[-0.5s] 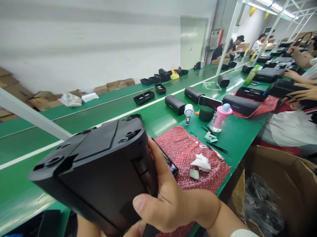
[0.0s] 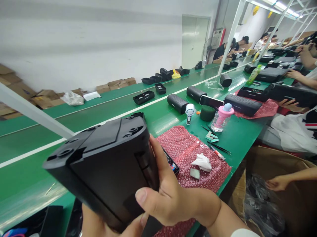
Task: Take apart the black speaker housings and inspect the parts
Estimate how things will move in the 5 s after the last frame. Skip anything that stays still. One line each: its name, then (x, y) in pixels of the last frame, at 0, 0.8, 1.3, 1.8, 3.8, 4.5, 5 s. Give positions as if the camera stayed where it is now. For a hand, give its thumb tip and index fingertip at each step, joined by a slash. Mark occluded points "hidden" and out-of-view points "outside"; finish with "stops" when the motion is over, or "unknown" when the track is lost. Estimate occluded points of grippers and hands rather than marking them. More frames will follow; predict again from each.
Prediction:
assembled black speaker: (106, 170) (131, 172) (133, 174) (139, 172) hidden (171, 108) (171, 108)
black speaker housing with drivers: hidden hidden hidden hidden (96, 128) (138, 127) (185, 167)
black speaker housing with drivers: hidden (74, 157) (74, 157) (74, 157) (74, 157) (74, 157) (117, 138)
left hand: (143, 206)/(111, 172) (144, 190)/(100, 157) (145, 187)/(102, 158) unknown
right hand: (129, 206)/(147, 132) (130, 193)/(140, 133) (131, 179)/(142, 133) (143, 168)/(141, 137) unknown

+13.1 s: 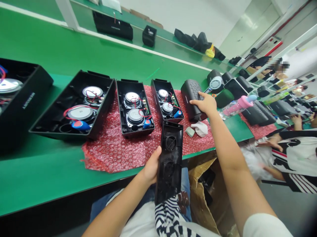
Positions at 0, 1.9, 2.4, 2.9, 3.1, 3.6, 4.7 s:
black textured speaker cover: (169, 162) (171, 161) (179, 151) (182, 88) (166, 92) (163, 95) (166, 95)
left hand: (162, 147)/(175, 152) (154, 149)/(168, 150) (160, 150)/(167, 145) (151, 151)/(156, 146) (152, 152)/(156, 147) (152, 153)/(157, 148) (153, 154)/(157, 149)
right hand: (191, 101)/(199, 92) (189, 127)/(182, 131) unknown

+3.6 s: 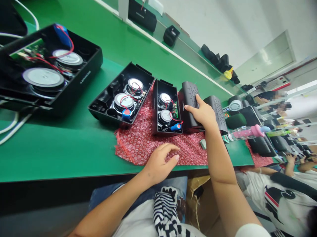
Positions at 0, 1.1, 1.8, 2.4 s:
right hand: (186, 106)/(197, 95) (187, 106)/(198, 97) (207, 84)/(217, 75) (206, 159)/(202, 153)

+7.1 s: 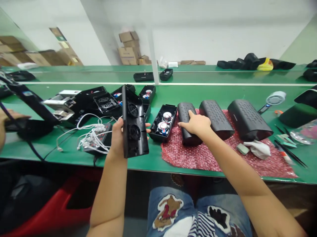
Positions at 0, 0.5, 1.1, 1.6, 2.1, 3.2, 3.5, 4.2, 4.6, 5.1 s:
black speaker housing with drivers: (245, 125) (245, 125) (245, 125) (245, 125) (245, 125) (245, 125) (245, 125) (245, 125) (245, 125) (238, 122)
black textured speaker cover: (249, 117) (249, 117) (249, 117) (249, 117) (249, 117) (249, 117) (249, 117) (249, 117) (249, 117) (242, 116)
black textured speaker cover: (134, 122) (136, 118) (146, 112) (151, 112) (153, 112) (171, 117) (172, 117) (171, 117) (170, 117) (175, 111)
left hand: (123, 116)/(144, 119) (137, 118)/(136, 113) (149, 117)/(131, 104) (156, 115)/(136, 103) (157, 116)/(137, 102) (172, 120)/(161, 108) (173, 121)/(162, 108) (175, 126)/(161, 107) (174, 124)/(160, 107) (211, 111)/(207, 102)
right hand: (179, 122)/(190, 110) (180, 123)/(191, 111) (180, 123)/(190, 111) (179, 123)/(189, 111) (179, 121)/(186, 108) (179, 122)/(183, 111) (179, 121)/(183, 111) (178, 119)/(182, 108) (191, 117)/(192, 110) (239, 106)/(240, 106)

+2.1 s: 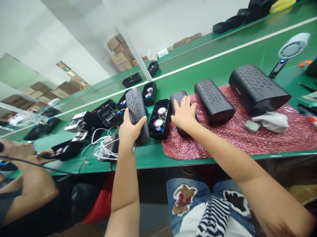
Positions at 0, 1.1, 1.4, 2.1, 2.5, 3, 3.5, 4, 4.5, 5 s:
black speaker housing with drivers: (254, 97) (254, 97) (254, 97) (254, 97) (254, 97) (243, 95) (244, 97) (229, 100) (233, 98) (238, 98)
black speaker housing with drivers: (213, 109) (213, 109) (213, 109) (213, 109) (213, 109) (213, 109) (210, 106) (204, 108) (212, 106) (213, 103)
black textured speaker cover: (259, 86) (259, 86) (259, 86) (259, 86) (259, 86) (248, 87) (249, 88) (233, 91) (231, 91) (226, 103)
black textured speaker cover: (214, 99) (214, 99) (214, 99) (214, 99) (214, 99) (214, 99) (210, 99) (204, 102) (214, 99) (224, 101)
black textured speaker cover: (138, 115) (162, 113) (163, 113) (161, 114) (160, 114) (160, 107) stops
left hand: (146, 117)/(126, 109) (167, 116)/(153, 106) (168, 116)/(154, 106) (170, 121)/(154, 105) (169, 119)/(153, 105) (203, 94)/(198, 85) (230, 103)/(221, 106) (195, 106)/(218, 106) (207, 105)/(221, 100) (207, 107)/(200, 89)
right hand: (173, 115)/(177, 99) (172, 116)/(175, 103) (172, 115)/(175, 103) (171, 113)/(174, 99) (183, 107)/(184, 99) (240, 77)/(241, 76) (249, 82)/(249, 87) (226, 92)/(239, 79) (230, 96)/(247, 72) (242, 90)/(245, 84)

